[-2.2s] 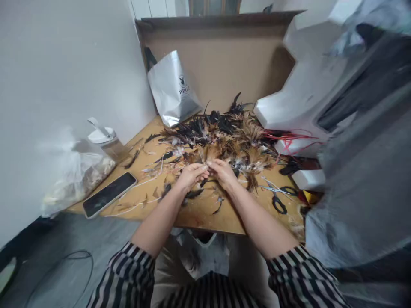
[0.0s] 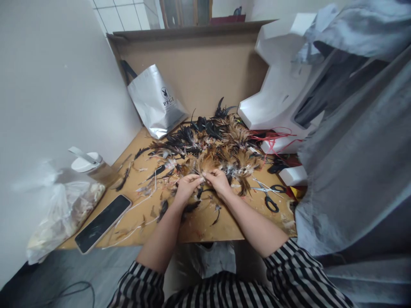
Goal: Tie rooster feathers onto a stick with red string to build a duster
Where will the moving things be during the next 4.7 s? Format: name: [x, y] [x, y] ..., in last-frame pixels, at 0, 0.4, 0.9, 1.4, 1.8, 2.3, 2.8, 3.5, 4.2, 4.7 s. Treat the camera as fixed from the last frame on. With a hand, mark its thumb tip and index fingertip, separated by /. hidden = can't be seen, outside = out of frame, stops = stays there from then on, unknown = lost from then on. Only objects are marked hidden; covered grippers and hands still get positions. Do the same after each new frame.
bunch of golden-brown feathers: [206, 166] [206, 166] [236, 152] [239, 159] hidden hidden hidden hidden hidden hidden
small bunch of dark and brown feathers: hidden hidden hidden hidden hidden [172, 169] [183, 168] [191, 170] stops
left hand: [203, 179]/[202, 179] [203, 180]/[201, 180] [191, 173]/[191, 172] [174, 170]/[176, 172] [174, 171]/[176, 172] [174, 170]/[177, 173] [181, 170]/[182, 172] [191, 176]/[189, 176] [193, 177]/[192, 177] [188, 174]/[188, 174]
right hand: [203, 172]/[207, 177] [202, 175]/[206, 178] [231, 159]/[233, 165] [238, 166]/[242, 168] [223, 167]/[220, 168] [194, 178]/[195, 176] [193, 174]/[197, 177] [193, 172]/[196, 176] [194, 172]/[197, 174] [192, 175]/[195, 176]

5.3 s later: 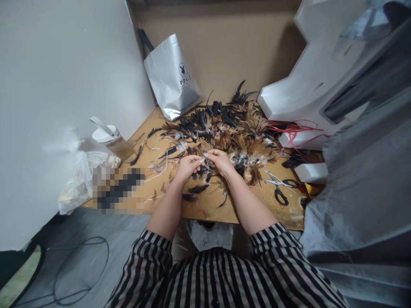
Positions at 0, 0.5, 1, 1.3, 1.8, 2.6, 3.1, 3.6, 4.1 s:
small bunch of dark and brown feathers: [203, 154] [199, 152] [191, 151] [196, 146] [203, 151] stops
black feather: [198, 189] [198, 189] [194, 189] [202, 163] hidden hidden hidden hidden hidden
left hand: [204, 160]/[203, 161] [197, 155]/[197, 157] [189, 151]/[189, 153] [194, 147]/[194, 149] [200, 156]/[200, 156] [199, 158]/[199, 159] [203, 158]/[204, 159] stops
right hand: [205, 154]/[207, 156] [203, 157]/[204, 157] [201, 184]/[199, 184] [209, 159]/[208, 160] [208, 157]/[207, 159] [204, 162]/[207, 166] [206, 154]/[210, 156] stops

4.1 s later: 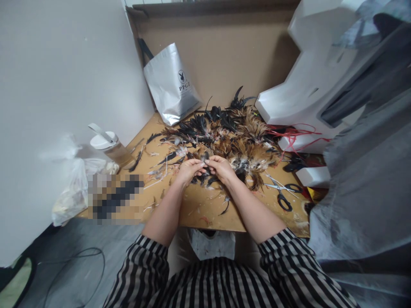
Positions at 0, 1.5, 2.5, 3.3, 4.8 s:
small bunch of dark and brown feathers: [205, 157] [196, 155] [202, 157] [206, 161] [201, 156]
left hand: [205, 165]/[204, 164] [196, 158]/[195, 158] [201, 161]/[199, 162] [207, 168]/[206, 169] [200, 161]/[198, 161]

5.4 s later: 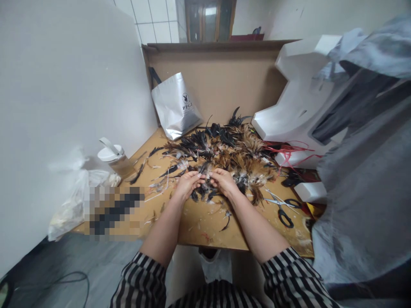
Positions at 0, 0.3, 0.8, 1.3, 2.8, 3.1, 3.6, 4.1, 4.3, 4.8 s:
small bunch of dark and brown feathers: [205, 170] [198, 168] [199, 167] [197, 168] [193, 167] [198, 168] stops
right hand: [209, 173]/[212, 175] [208, 177]/[208, 173] [205, 181]/[205, 178] [210, 177]/[209, 177] [204, 174]/[205, 177] [207, 171]/[209, 174] [206, 169]/[208, 173] [202, 172]/[203, 174] stops

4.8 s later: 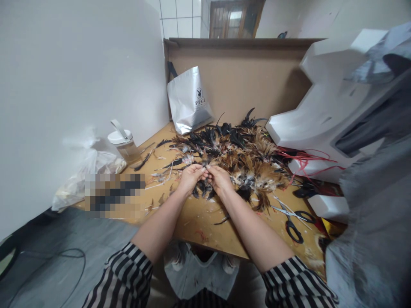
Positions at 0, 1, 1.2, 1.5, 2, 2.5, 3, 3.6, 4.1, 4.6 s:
small bunch of dark and brown feathers: [205, 161] [207, 163] [206, 163] [206, 164] [199, 157] [197, 156] [198, 158] [206, 164] [200, 160] [197, 160]
left hand: [206, 169]/[204, 169] [208, 172]/[208, 173] [210, 173]/[210, 173] [210, 175]/[211, 176] [200, 164]/[201, 163] [199, 164]/[199, 164] [200, 166]/[201, 166] [205, 171]/[207, 171] [202, 166]/[201, 170] [200, 165]/[200, 168]
right hand: [207, 166]/[209, 170] [208, 167]/[208, 170] [207, 168]/[211, 173] [207, 169]/[211, 175] [206, 169]/[203, 169] [214, 172]/[213, 174] [213, 171]/[214, 173] [207, 167]/[209, 168] [212, 166]/[211, 167] [207, 171]/[208, 173]

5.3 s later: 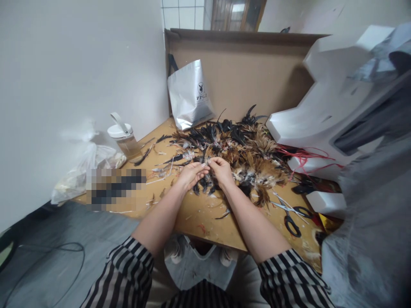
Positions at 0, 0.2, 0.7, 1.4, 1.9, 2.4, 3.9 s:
small bunch of dark and brown feathers: [206, 157] [207, 158] [198, 153] [201, 154] [207, 157] [204, 156] [208, 159]
left hand: [206, 165]/[206, 166] [207, 166]/[208, 166] [198, 160]/[199, 162] [201, 162]/[201, 162] [205, 166]/[205, 165] [203, 165]/[204, 165] [206, 169]/[206, 168]
right hand: [208, 160]/[209, 162] [208, 161]/[208, 163] [210, 168]/[209, 171] [214, 161]/[217, 164] [215, 158]/[218, 162] [220, 158]/[222, 162] [210, 162]/[211, 161]

